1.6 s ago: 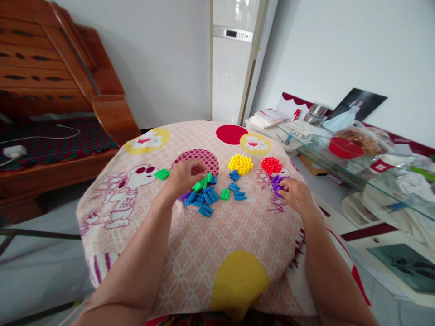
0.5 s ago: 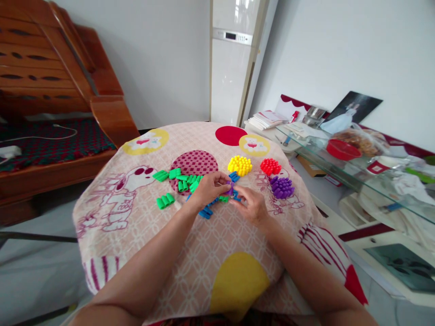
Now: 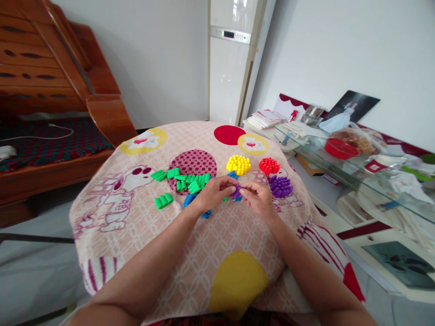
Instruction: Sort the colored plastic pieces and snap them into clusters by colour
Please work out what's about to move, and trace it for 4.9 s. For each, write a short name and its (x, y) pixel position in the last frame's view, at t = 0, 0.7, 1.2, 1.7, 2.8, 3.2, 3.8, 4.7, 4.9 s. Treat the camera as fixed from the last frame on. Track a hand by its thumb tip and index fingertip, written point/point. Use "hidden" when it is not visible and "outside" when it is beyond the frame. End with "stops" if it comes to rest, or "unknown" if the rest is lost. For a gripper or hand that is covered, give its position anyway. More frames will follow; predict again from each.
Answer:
purple plastic piece: (236, 191) (236, 185) (235, 182) (237, 191) hidden hidden hidden hidden hidden
blue plastic piece: (233, 175) (233, 175) (233, 175) (233, 175) (233, 175) (233, 175) (233, 175) (242, 184) (241, 187)
blue plastic piece: (232, 188) (232, 188) (232, 188) (232, 188) (232, 188) (221, 193) hidden hidden hidden
blue plastic piece: (238, 199) (238, 199) (238, 199) (238, 199) (238, 199) (227, 185) hidden hidden hidden
left hand: (239, 191)/(239, 189) (238, 187)/(235, 183) (237, 186)/(234, 181) (240, 197)/(238, 190) (224, 186)/(228, 180) (216, 192)/(224, 192) (234, 193)/(236, 193) (235, 193)/(241, 189) (236, 195)/(241, 191)
right hand: (240, 190)/(239, 190) (239, 195)/(239, 197) (302, 177)/(301, 175) (241, 193)/(239, 192) (251, 186)/(248, 185) (243, 188)/(238, 186) (246, 187)/(240, 186) stops

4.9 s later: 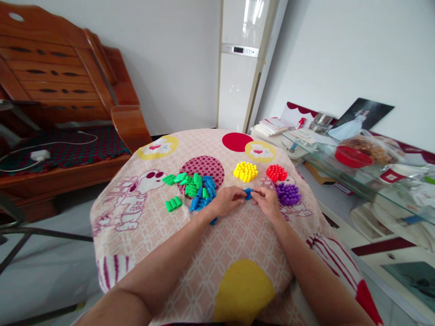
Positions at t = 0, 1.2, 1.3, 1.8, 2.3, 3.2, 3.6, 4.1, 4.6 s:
blue plastic piece: (248, 193) (256, 188) (256, 188) (253, 189) (255, 188) (255, 188) (255, 188) hidden hidden
blue plastic piece: hidden (214, 186) (213, 186) (236, 192) (245, 194) (251, 192) hidden hidden hidden
blue plastic piece: hidden hidden hidden hidden hidden (216, 198) (224, 201) (241, 207) (261, 196)
left hand: (243, 201)/(248, 198) (211, 190)/(216, 184) (213, 190)/(215, 185) (237, 191)/(236, 187) (234, 191)/(237, 190) (207, 206)/(214, 200) (223, 202)/(226, 199) (240, 204)/(243, 202) (231, 190)/(233, 188)
right hand: (252, 193)/(250, 191) (257, 192)/(257, 193) (257, 192)/(257, 193) (256, 191)/(252, 188) (252, 196)/(251, 198) (255, 190)/(258, 200) (256, 192)/(256, 199) (244, 207)/(241, 206) (265, 196)/(263, 193)

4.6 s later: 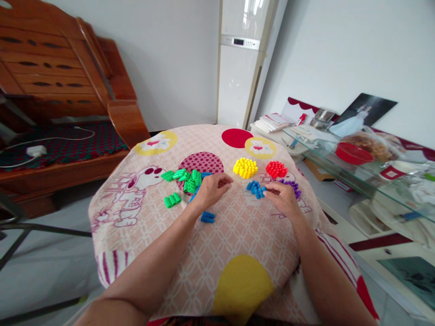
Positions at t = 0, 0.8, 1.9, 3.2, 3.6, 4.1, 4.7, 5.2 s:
blue plastic piece: (206, 175) (209, 176) (249, 187) hidden hidden hidden hidden hidden
blue plastic piece: hidden hidden (195, 196) (205, 200) (213, 190) (244, 185) hidden hidden
blue plastic piece: hidden hidden hidden hidden hidden (211, 186) (217, 179) (223, 172)
left hand: (230, 186)/(232, 185) (208, 177)/(211, 171) (249, 195)/(251, 187) (203, 193)/(201, 194) (213, 191)/(214, 187) (245, 185)/(245, 185) (215, 181)/(215, 182) (222, 176)/(223, 175)

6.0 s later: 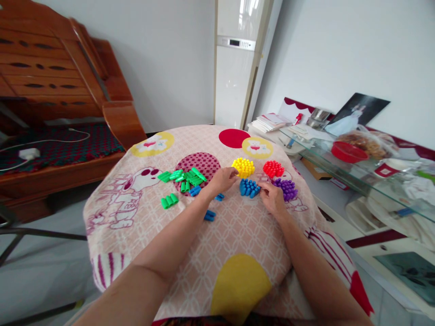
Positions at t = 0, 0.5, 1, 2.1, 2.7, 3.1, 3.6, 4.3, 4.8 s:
blue plastic piece: (209, 216) (209, 216) (209, 216) (209, 216) (209, 216) (211, 216) (237, 193) hidden hidden
blue plastic piece: (220, 197) (220, 197) hidden (224, 190) (239, 183) hidden hidden hidden hidden
blue plastic piece: (195, 191) (198, 188) (241, 188) hidden hidden hidden hidden hidden hidden
left hand: (234, 177)/(237, 175) (194, 191)/(199, 187) (238, 193)/(242, 189) (223, 194)/(227, 192) (237, 188)/(239, 179) (208, 213)/(212, 209) (232, 194)/(236, 193) (221, 184)/(222, 183) (210, 192)/(214, 188)

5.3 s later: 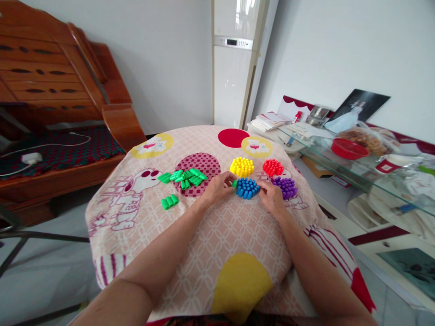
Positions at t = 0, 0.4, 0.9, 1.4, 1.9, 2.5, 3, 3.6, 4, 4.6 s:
green plastic piece: (235, 184) (235, 187) (235, 187) (235, 187) (236, 185) (246, 206) (259, 208) (250, 211) (259, 212) (253, 215)
green plastic piece: (198, 174) (198, 174) (203, 178) (215, 195) (209, 195) (209, 195) (218, 196) (241, 211) (237, 206) (247, 211)
left hand: (231, 189)/(236, 182) (226, 185)/(231, 177) (210, 181)/(205, 177) (214, 195)/(217, 192) (232, 189)/(233, 178) (246, 205)/(245, 198) (214, 201)/(223, 191) (245, 216)/(250, 203) (240, 213)/(246, 200) (249, 218)/(253, 203)
right hand: (262, 190)/(254, 185) (262, 190)/(254, 185) (264, 188)/(257, 184) (259, 208)/(253, 200) (258, 211)/(253, 205) (250, 213)/(248, 207) (256, 212)/(255, 213) (248, 213)/(247, 203) (269, 210)/(266, 203) (261, 208)/(255, 199)

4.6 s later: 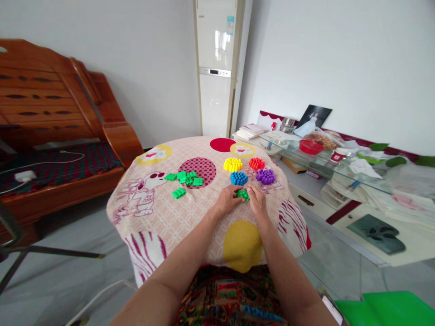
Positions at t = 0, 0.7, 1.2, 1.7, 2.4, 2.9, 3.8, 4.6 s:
right hand: (250, 189)/(245, 185) (248, 199)/(242, 190) (250, 197)/(247, 189) (249, 195)/(248, 188) (249, 199)/(251, 193) (253, 200)/(250, 189) (253, 195)/(250, 193) (251, 188)/(246, 189)

